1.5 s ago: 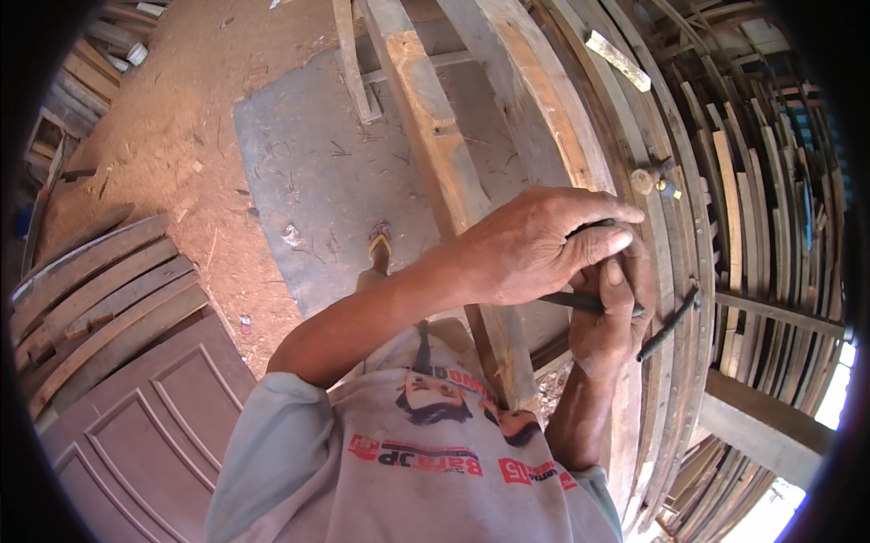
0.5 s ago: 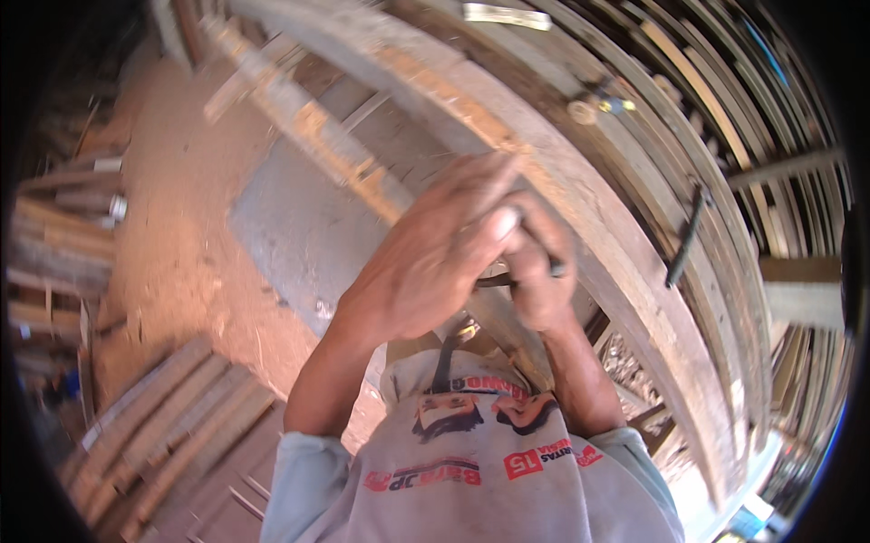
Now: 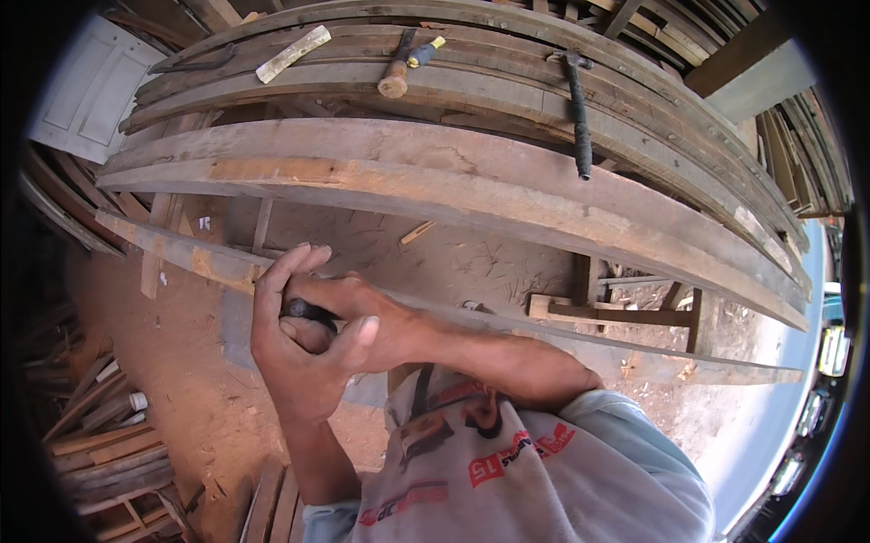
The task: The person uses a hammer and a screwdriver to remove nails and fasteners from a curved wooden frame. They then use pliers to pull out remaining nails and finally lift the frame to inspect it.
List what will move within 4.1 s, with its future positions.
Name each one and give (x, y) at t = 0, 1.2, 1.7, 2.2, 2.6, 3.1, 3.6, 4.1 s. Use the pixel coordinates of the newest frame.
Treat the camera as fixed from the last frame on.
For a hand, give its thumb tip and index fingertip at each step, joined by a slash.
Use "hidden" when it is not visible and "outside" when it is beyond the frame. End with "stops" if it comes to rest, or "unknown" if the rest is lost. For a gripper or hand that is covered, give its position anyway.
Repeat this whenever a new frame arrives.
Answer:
black pincer pliers: (310, 315) (336, 258) (335, 277) (367, 296) (410, 311) (441, 317) (413, 276) (458, 299)
left hand: (368, 324)/(302, 247) (382, 263)/(334, 235) (378, 274)/(333, 255) (392, 288)/(356, 282) (422, 299)/(392, 292) (455, 307)/(418, 298) (436, 268)/(391, 246) (466, 279)/(436, 269)
right hand: (297, 340)/(298, 315) (326, 287)/(317, 266) (328, 310)/(327, 285) (364, 334)/(341, 303) (389, 337)/(371, 323) (412, 336)/(391, 321) (424, 318)/(400, 301) (449, 335)/(420, 319)

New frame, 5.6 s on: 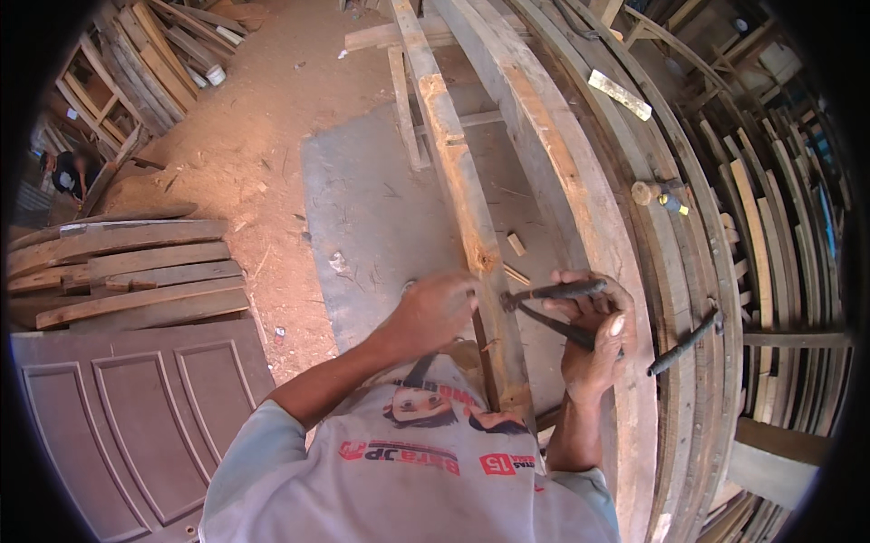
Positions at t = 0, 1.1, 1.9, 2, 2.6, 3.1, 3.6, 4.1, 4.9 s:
black pincer pliers: (555, 307) (480, 236) (470, 213) (469, 212) (470, 174) (526, 214) (485, 169) (480, 223) (493, 207)
left hand: (475, 301)/(477, 285) (476, 236)/(485, 204) (486, 213)/(485, 201) (484, 210)/(484, 199) (515, 188)/(490, 139) (544, 226)/(522, 155) (504, 171)/(496, 163) (510, 142)/(497, 137) (532, 198)/(524, 171)
right hand: (622, 316)/(593, 270) (494, 209)/(483, 196) (433, 247)/(442, 202) (432, 245)/(442, 200) (445, 189)/(465, 153) (473, 210)/(493, 171) (450, 189)/(466, 155) (452, 153)/(465, 131) (461, 201)/(483, 163)

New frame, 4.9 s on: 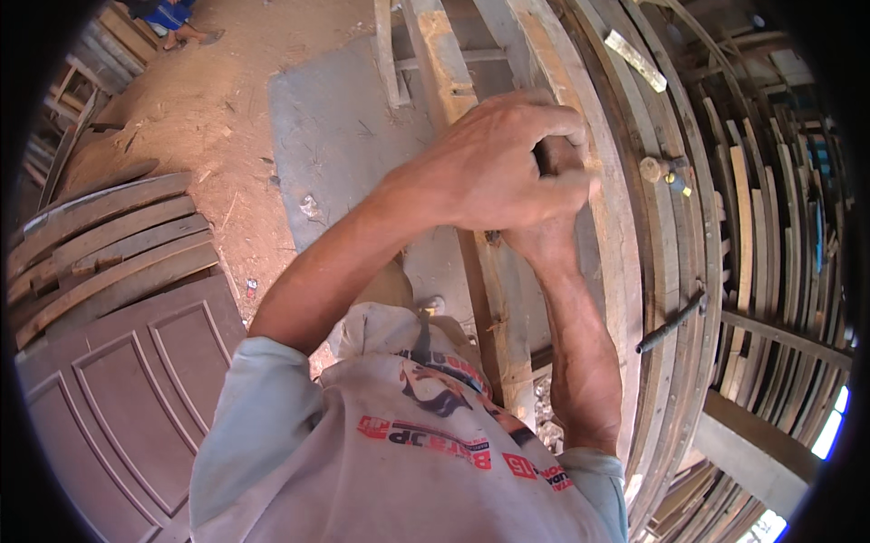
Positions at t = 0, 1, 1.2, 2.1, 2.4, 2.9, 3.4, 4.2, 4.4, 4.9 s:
black pincer pliers: (523, 190) (569, 213) (501, 215) (505, 211) (511, 217) (489, 203) (491, 184) (523, 223) (518, 214) (495, 201)
left hand: (577, 192)/(565, 153) (596, 246)/(580, 144) (568, 168)/(550, 118) (584, 182)/(555, 106) (590, 211)/(566, 116) (524, 103)/(511, 109) (530, 89)/(513, 72) (610, 202)/(597, 90) (602, 184)/(586, 81) (530, 102)/(506, 96)
right hand: (484, 175)/(513, 132) (511, 191)/(541, 140) (476, 157)/(510, 112) (498, 146)/(524, 117) (501, 175)/(527, 132) (458, 116)/(465, 112) (461, 87)/(467, 79) (556, 154)/(561, 129) (550, 139)/(558, 120) (464, 116)/(470, 105)

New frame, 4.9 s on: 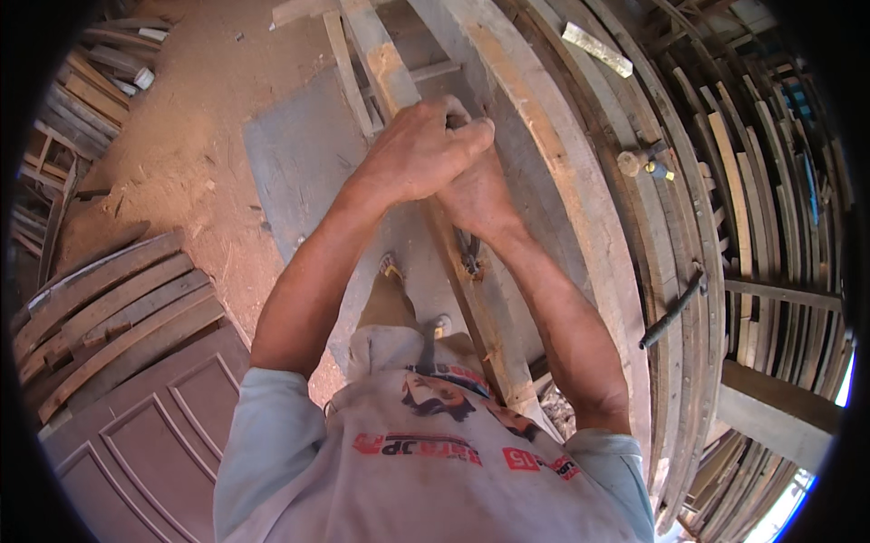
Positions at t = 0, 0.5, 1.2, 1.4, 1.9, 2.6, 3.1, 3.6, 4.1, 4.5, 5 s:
black pincer pliers: (466, 242) (459, 227) (563, 245) (525, 281) (487, 389) (544, 346) (543, 267) (528, 266) (528, 270) (523, 268) (562, 217)
left hand: (481, 136)/(460, 129) (465, 107)/(450, 122) (593, 277)/(568, 179) (561, 320)/(558, 254) (530, 392)/(542, 372) (552, 310)/(549, 254) (433, 245)/(431, 228) (409, 247)/(410, 232) (380, 258)/(388, 251) (382, 260)/(386, 250) (581, 235)/(532, 145)
right hand: (420, 163)/(425, 148) (421, 142)/(423, 140) (506, 251)/(526, 196) (471, 306)/(485, 248) (434, 365)/(426, 343) (546, 350)/(557, 313) (604, 268)/(602, 194) (582, 279)/(600, 183) (585, 289)/(600, 186) (583, 273)/(573, 188) (504, 199)/(506, 185)

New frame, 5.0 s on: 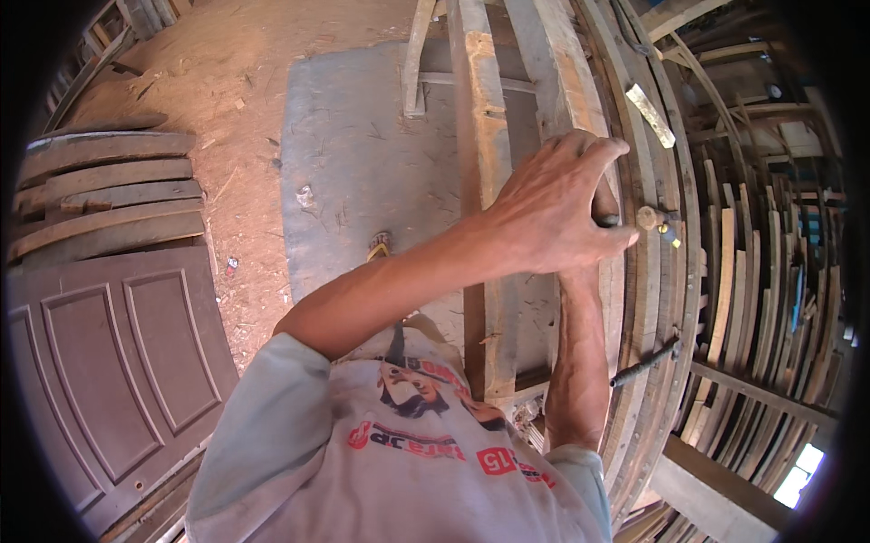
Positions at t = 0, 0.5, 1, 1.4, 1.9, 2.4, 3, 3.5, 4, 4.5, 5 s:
black pincer pliers: (604, 220) (510, 225) (617, 236) (512, 223) (532, 225) (503, 208) (522, 218) (534, 207) (530, 201) (534, 230) (511, 219)
left hand: (618, 237)/(598, 154) (575, 155)/(551, 134) (615, 251)/(611, 203) (591, 171)/(568, 156) (608, 203)/(582, 172) (560, 126)/(539, 126) (607, 172)/(571, 127) (487, 112)/(482, 111) (396, 194)/(397, 193) (377, 233)/(375, 227) (368, 241)/(370, 240)
right hand: (561, 188)/(561, 180) (504, 138)/(516, 118) (566, 200)/(587, 176) (525, 151)/(535, 138) (542, 160)/(554, 143) (498, 122)/(493, 126) (524, 148)/(527, 137) (552, 142)/(539, 155) (547, 147)/(533, 163) (546, 192)/(537, 206) (541, 191)/(531, 190)

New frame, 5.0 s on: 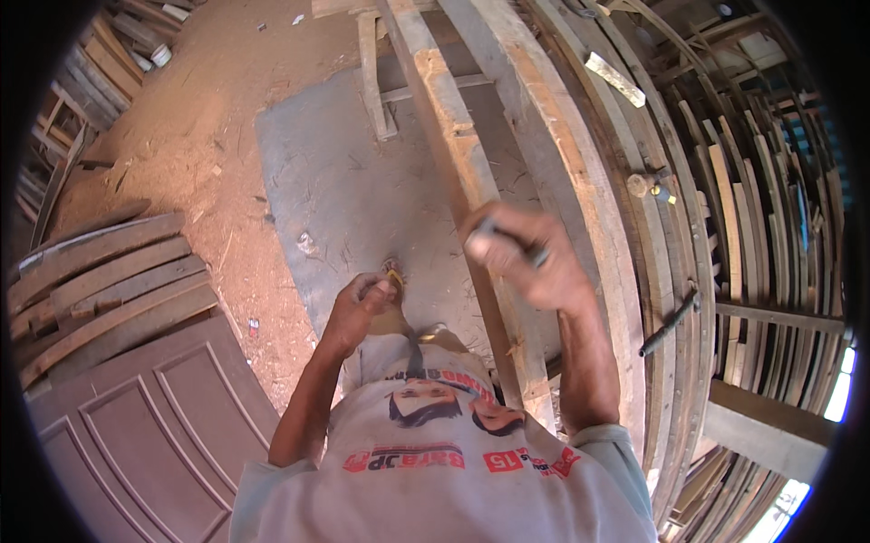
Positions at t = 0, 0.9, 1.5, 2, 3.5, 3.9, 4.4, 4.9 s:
black pincer pliers: (508, 242) (630, 247) (598, 151) (613, 195) (587, 174) (568, 144) (554, 111) (552, 94)
left hand: (381, 283)/(383, 279) (380, 306)/(382, 303) (360, 181)/(364, 185) (411, 81)/(395, 76) (389, 24)/(382, 37) (384, 13)/(387, 23) (373, 12)/(375, 29) (340, 85)/(332, 109)
right hand: (530, 210)/(521, 207) (681, 226)/(669, 200) (669, 170)/(655, 154) (673, 236)/(660, 215) (615, 180)/(617, 190) (591, 140)/(582, 173) (586, 117)/(573, 144) (577, 100)/(575, 129)

